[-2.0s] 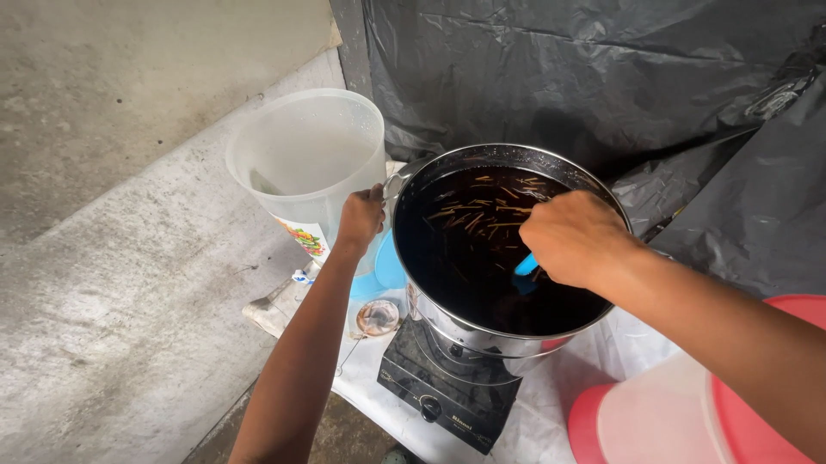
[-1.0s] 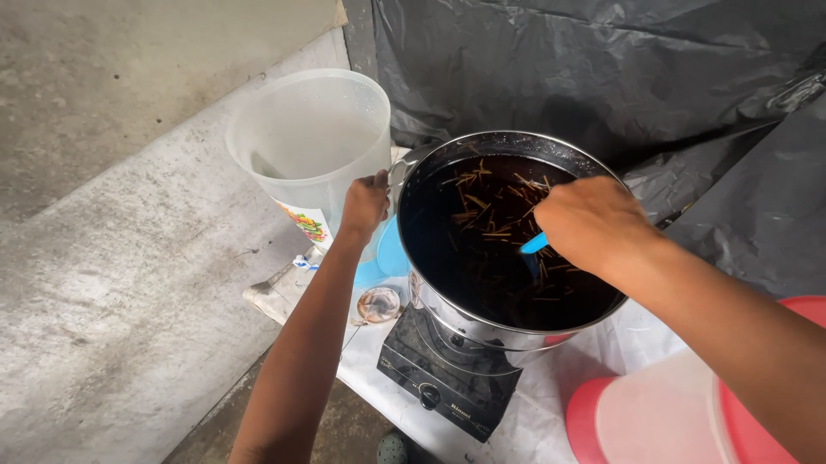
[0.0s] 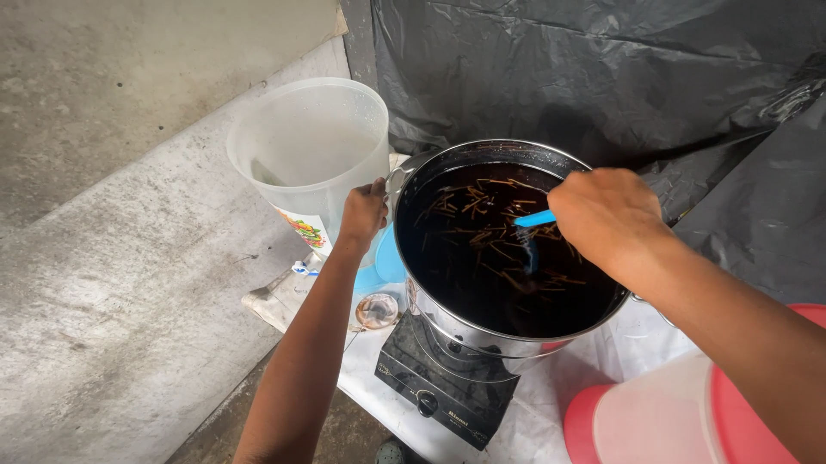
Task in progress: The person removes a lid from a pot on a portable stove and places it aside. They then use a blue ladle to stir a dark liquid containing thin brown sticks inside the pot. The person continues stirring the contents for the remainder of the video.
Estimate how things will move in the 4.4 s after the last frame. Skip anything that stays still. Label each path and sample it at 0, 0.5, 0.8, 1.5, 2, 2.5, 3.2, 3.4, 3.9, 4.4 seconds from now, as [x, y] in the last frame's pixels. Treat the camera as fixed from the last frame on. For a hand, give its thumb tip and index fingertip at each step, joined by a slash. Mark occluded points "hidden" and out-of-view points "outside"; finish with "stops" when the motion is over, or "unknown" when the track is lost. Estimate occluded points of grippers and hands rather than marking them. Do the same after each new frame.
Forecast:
blue plastic ladle: [528, 223] [552, 275] [513, 274] [518, 227] [544, 260] [501, 238] [557, 245] [553, 266] [503, 259] [524, 225]
right hand: [578, 208]/[594, 238] [562, 242]/[578, 263] [537, 259]/[554, 269] [564, 209]/[577, 238] [563, 246]/[582, 255] [537, 222]/[555, 237] [583, 208]/[584, 241] [566, 227]/[570, 254] [530, 252]/[547, 258] [566, 212]/[581, 232]

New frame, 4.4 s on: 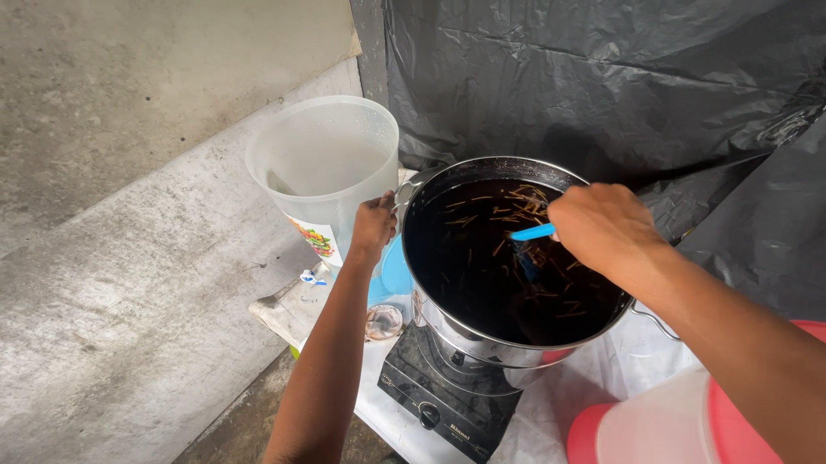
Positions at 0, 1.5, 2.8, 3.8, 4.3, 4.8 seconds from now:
blue plastic ladle: [527, 236] [514, 243] [511, 282] [550, 259] [544, 292] [505, 273]
right hand: [567, 224]/[582, 244] [551, 238]/[560, 251] [532, 274]/[543, 279] [576, 244]/[582, 264] [556, 281]/[565, 288] [514, 269]/[543, 280]

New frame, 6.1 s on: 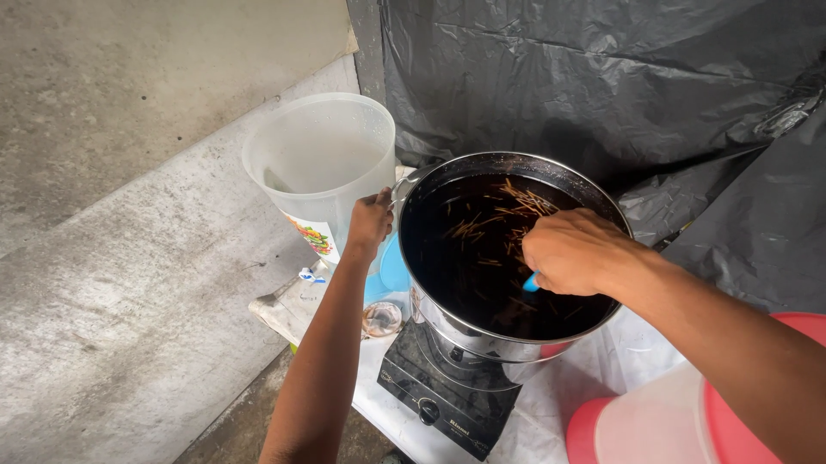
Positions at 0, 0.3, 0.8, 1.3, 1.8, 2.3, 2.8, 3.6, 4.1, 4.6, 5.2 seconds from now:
blue plastic ladle: [530, 284] [506, 268] [526, 236] [554, 267] [515, 286] [506, 248] [552, 254] [501, 277] [506, 238] [550, 252] [520, 287]
right hand: [537, 274]/[540, 274] [519, 265]/[526, 268] [549, 223]/[565, 241] [562, 257]/[567, 255] [524, 285]/[541, 286] [517, 253]/[536, 265] [560, 238]/[569, 254] [508, 275]/[529, 276] [526, 233]/[550, 244] [545, 228]/[563, 246] [521, 256]/[538, 264]

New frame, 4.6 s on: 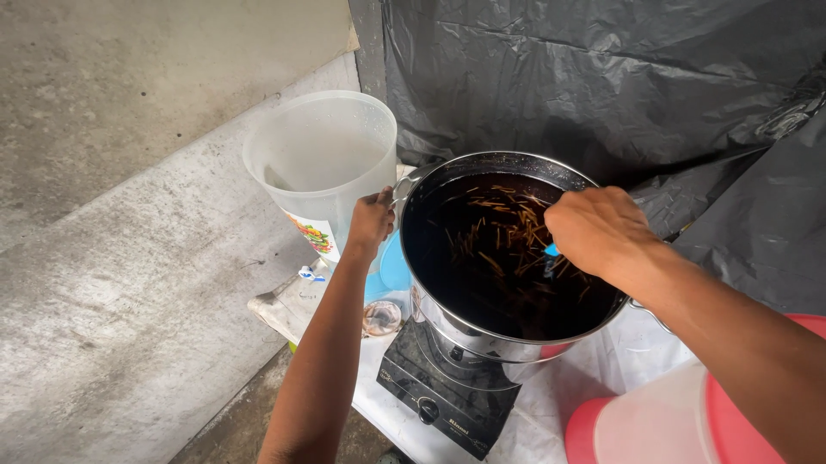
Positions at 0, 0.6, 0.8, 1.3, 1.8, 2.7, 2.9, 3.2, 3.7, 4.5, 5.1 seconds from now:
blue plastic ladle: [551, 251] [521, 286] [501, 273] [513, 235] [551, 253] [497, 257] [508, 236] [536, 235] [550, 274] [503, 238] [554, 244]
right hand: [546, 227]/[564, 245] [523, 255]/[539, 263] [510, 260]/[526, 266] [527, 234]/[544, 243] [557, 246]/[563, 251] [511, 256]/[515, 250] [529, 233]/[539, 233] [548, 231]/[555, 239] [554, 253]/[560, 262] [527, 231]/[547, 237] [557, 238]/[570, 239]

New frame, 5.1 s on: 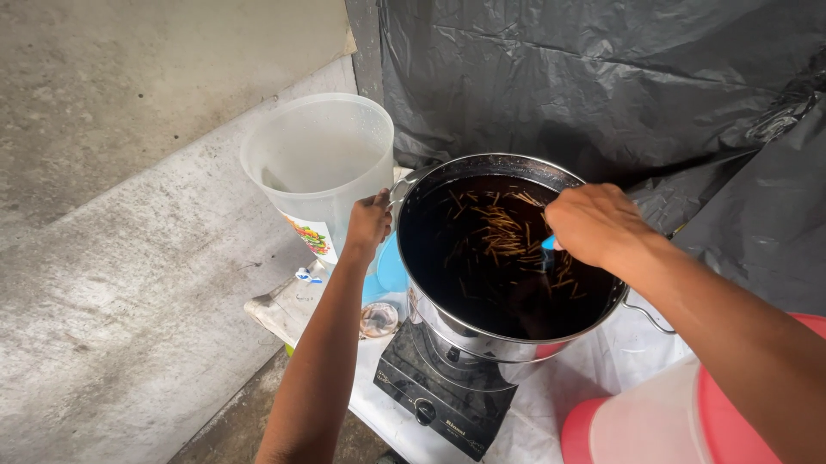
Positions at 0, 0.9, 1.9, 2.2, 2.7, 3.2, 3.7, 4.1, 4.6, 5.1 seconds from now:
blue plastic ladle: [549, 245] [491, 260] [549, 287] [512, 295] [498, 249] [540, 245] [546, 288] [506, 288] [507, 237] [549, 250]
right hand: [552, 239]/[564, 240] [516, 258]/[530, 263] [552, 280]/[560, 278] [518, 293]/[534, 298] [509, 245]/[529, 256] [548, 233]/[561, 244] [547, 278]/[555, 274] [515, 282]/[533, 287] [526, 233]/[545, 241] [555, 232]/[566, 242]

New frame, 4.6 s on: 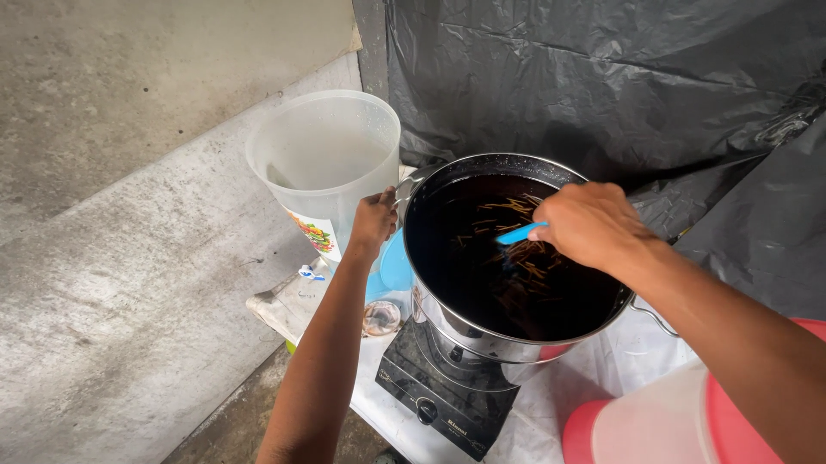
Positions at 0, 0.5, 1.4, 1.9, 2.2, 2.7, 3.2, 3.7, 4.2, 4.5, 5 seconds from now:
blue plastic ladle: [515, 236] [556, 250] [498, 272] [525, 235] [552, 250] [526, 285] [505, 246] [547, 241] [538, 288] [507, 275] [520, 232]
right hand: [534, 232]/[553, 241] [563, 232]/[573, 242] [508, 274]/[519, 278] [545, 222]/[555, 240] [561, 243]/[571, 248] [531, 281]/[547, 285] [519, 240]/[546, 250] [562, 234]/[576, 236] [542, 279]/[551, 277] [514, 276]/[537, 282] [541, 230]/[564, 238]

